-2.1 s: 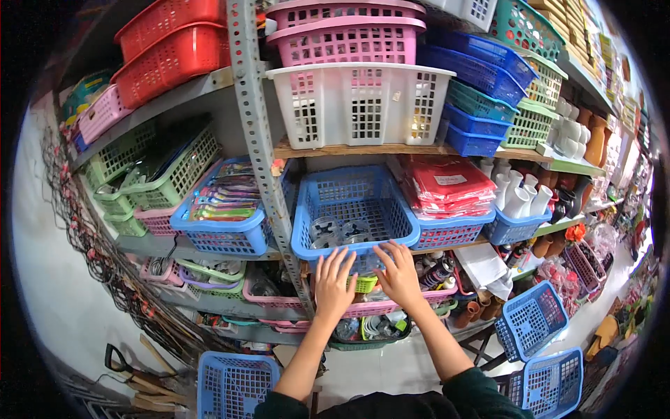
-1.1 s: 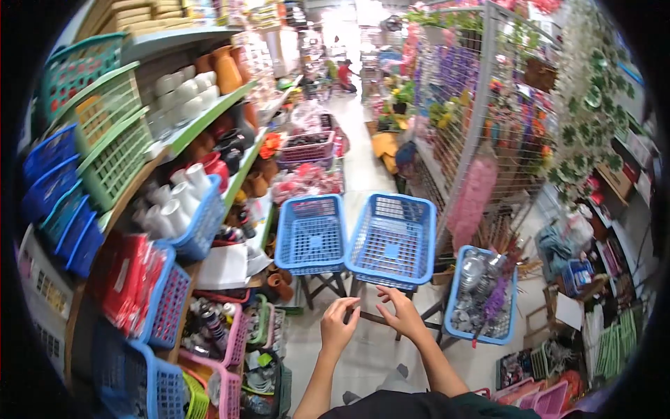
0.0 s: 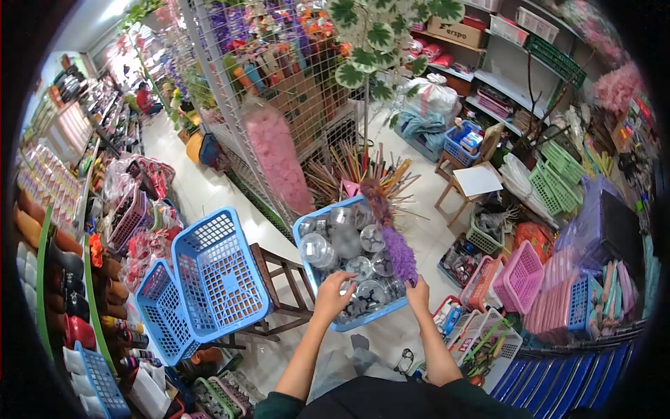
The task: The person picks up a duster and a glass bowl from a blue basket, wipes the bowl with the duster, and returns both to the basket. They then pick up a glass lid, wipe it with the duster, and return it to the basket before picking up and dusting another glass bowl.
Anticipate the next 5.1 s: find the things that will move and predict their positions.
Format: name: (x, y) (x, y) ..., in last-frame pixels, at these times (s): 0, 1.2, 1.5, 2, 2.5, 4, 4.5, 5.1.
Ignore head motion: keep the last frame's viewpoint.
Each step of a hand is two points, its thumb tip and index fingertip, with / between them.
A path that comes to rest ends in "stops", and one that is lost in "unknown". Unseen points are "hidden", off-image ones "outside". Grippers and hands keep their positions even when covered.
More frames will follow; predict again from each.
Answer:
purple and brown yarn duster: (390, 234) (432, 269) (411, 271) (434, 261) (431, 251) (427, 265) (454, 233) (440, 239)
clear glass bowl: (359, 270) (369, 249) (337, 252) (327, 242) (341, 235) (337, 243) (337, 247) (342, 256)
left hand: (355, 285)/(354, 276) (364, 257)/(359, 243) (318, 246)/(337, 230) (301, 241)/(327, 221) (304, 235)/(334, 215) (308, 239)/(336, 224) (312, 245)/(332, 225) (331, 257)/(337, 227)
right hand: (406, 283)/(412, 279) (480, 319)/(483, 307) (495, 311)/(496, 297) (520, 304)/(522, 285) (522, 304)/(525, 283) (523, 297)/(524, 282) (528, 294)/(533, 281) (518, 295)/(521, 277)

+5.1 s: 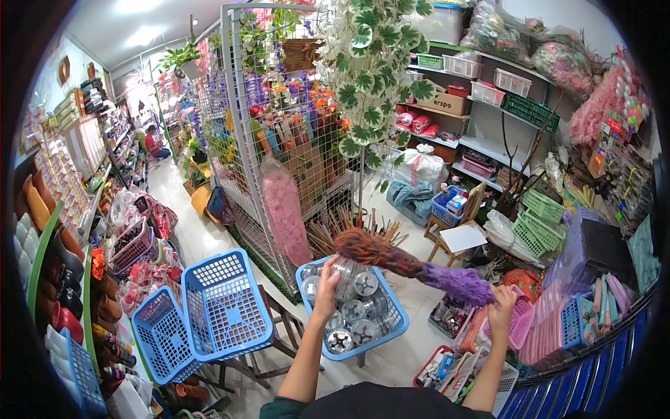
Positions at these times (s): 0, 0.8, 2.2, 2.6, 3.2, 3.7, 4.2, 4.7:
purple and brown yarn duster: (421, 271) (421, 282) (385, 297) (382, 289) (385, 287) (383, 276) (375, 285) (390, 257)
clear glass bowl: (342, 277) (326, 278) (329, 269) (335, 273) (339, 276) (352, 279) (346, 278) (344, 272)
left hand: (335, 272)/(338, 255) (291, 267)/(328, 257) (315, 267)/(334, 257) (309, 266)/(334, 256) (319, 265)/(351, 259) (329, 266)/(359, 262) (339, 270)/(352, 259) (358, 280)/(321, 253)
right hand: (492, 305)/(491, 289) (486, 312)/(486, 296) (462, 310)/(462, 299) (458, 304)/(458, 293) (461, 301)/(461, 290) (462, 299)/(460, 285) (459, 297)/(456, 281) (463, 289)/(462, 274)

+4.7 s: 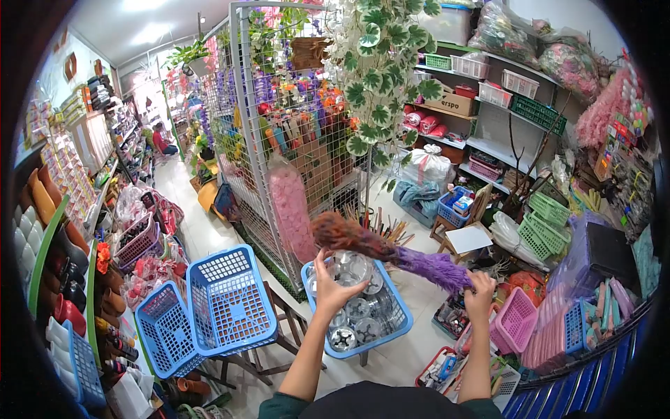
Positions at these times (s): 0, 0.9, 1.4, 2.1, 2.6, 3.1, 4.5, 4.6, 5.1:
purple and brown yarn duster: (396, 256) (411, 263) (396, 276) (382, 272) (338, 276) (337, 273) (339, 290) stops
clear glass bowl: (350, 269) (337, 265) (342, 270) (330, 283) (329, 292) (319, 290) hidden hidden hidden
left hand: (363, 278)/(327, 250) (357, 275)/(302, 239) (362, 287)/(325, 245) (345, 299)/(299, 274) (345, 308)/(302, 282) (336, 305)/(289, 279) unknown
right hand: (468, 289)/(467, 274) (483, 292)/(481, 277) (473, 299)/(472, 283) (430, 307)/(433, 299) (348, 314)/(350, 308) (349, 296)/(356, 286) unknown

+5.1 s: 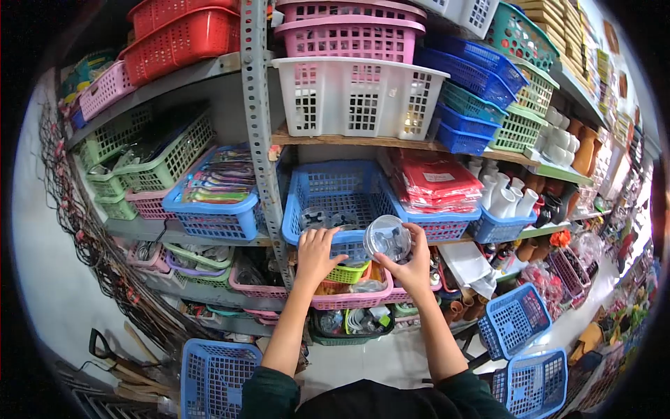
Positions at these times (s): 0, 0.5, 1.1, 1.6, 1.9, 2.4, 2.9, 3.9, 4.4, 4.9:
clear glass bowl: (388, 240) (374, 212) (346, 223) (346, 226) (351, 215) (351, 215) (351, 215) hidden hidden hidden
left hand: (348, 256)/(337, 227) (346, 275)/(341, 262) (344, 282)/(342, 268) (344, 282)/(341, 268) (338, 275)/(333, 262) (342, 247)/(339, 227) (355, 265)/(341, 241) (499, 384)/(509, 376) outside outside
right hand: (378, 256)/(406, 227) (365, 226)/(382, 196) (341, 238)/(349, 213) (341, 239)/(349, 212) (330, 245)/(337, 241) (367, 239)/(371, 234) (380, 265)/(384, 244) (513, 396)/(525, 388) outside outside

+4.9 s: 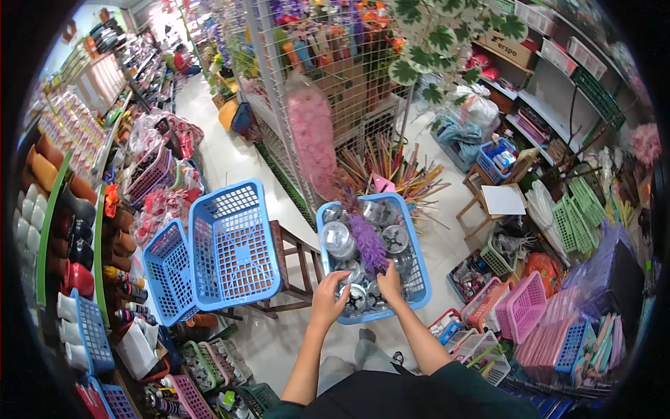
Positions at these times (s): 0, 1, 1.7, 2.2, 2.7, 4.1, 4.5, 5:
purple and brown yarn duster: (362, 228) (454, 272) (446, 257) (435, 261) (425, 283) (460, 272) (465, 275) (468, 277)
clear glass bowl: (395, 239) (397, 236) (384, 234) (352, 246) (321, 251) (364, 252) (375, 250) (347, 242)
left hand: (349, 286)/(347, 274) (396, 252)/(403, 225) (372, 229)/(374, 215) (317, 241)/(344, 218) (283, 261)/(319, 224) (322, 256)/(356, 221) (331, 251)/(369, 221) (304, 240)/(344, 212)
right hand: (380, 274)/(388, 260) (460, 323)/(468, 316) (474, 311)/(482, 298) (509, 300)/(510, 288) (522, 298)/(520, 286) (542, 296)/(548, 278) (543, 304)/(550, 283) (540, 311)/(548, 291)

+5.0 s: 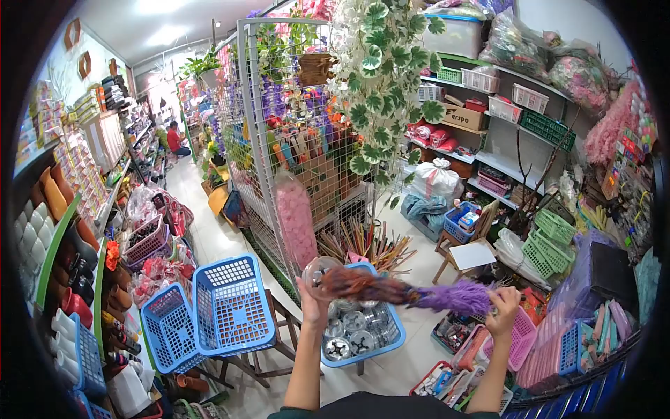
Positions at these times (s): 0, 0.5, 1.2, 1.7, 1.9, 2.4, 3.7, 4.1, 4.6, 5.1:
purple and brown yarn duster: (415, 295) (386, 298) (382, 281) (386, 275) (386, 278) (386, 300) (376, 300) (371, 303) (383, 278) (384, 281)
clear glass bowl: (323, 279) (316, 280) (318, 284) (321, 291) (302, 290) (283, 282) (313, 290) (321, 281) (341, 287) (341, 286)
left hand: (295, 276)/(320, 261) (311, 279)/(313, 269) (304, 284)/(306, 268) (297, 282)/(320, 270) (278, 278)/(306, 271) (261, 279)/(292, 263) (305, 281)/(328, 268) (311, 283)/(331, 270) (354, 296)/(326, 265) (355, 300)/(307, 263)
right hand: (487, 309)/(488, 291) (464, 314)/(464, 304) (461, 312)/(458, 298) (462, 308)/(461, 294) (459, 309)/(458, 296) (456, 317)/(455, 304) (445, 321)/(446, 310) (446, 324)/(444, 312) (450, 317)/(451, 306) (454, 319)/(455, 307)

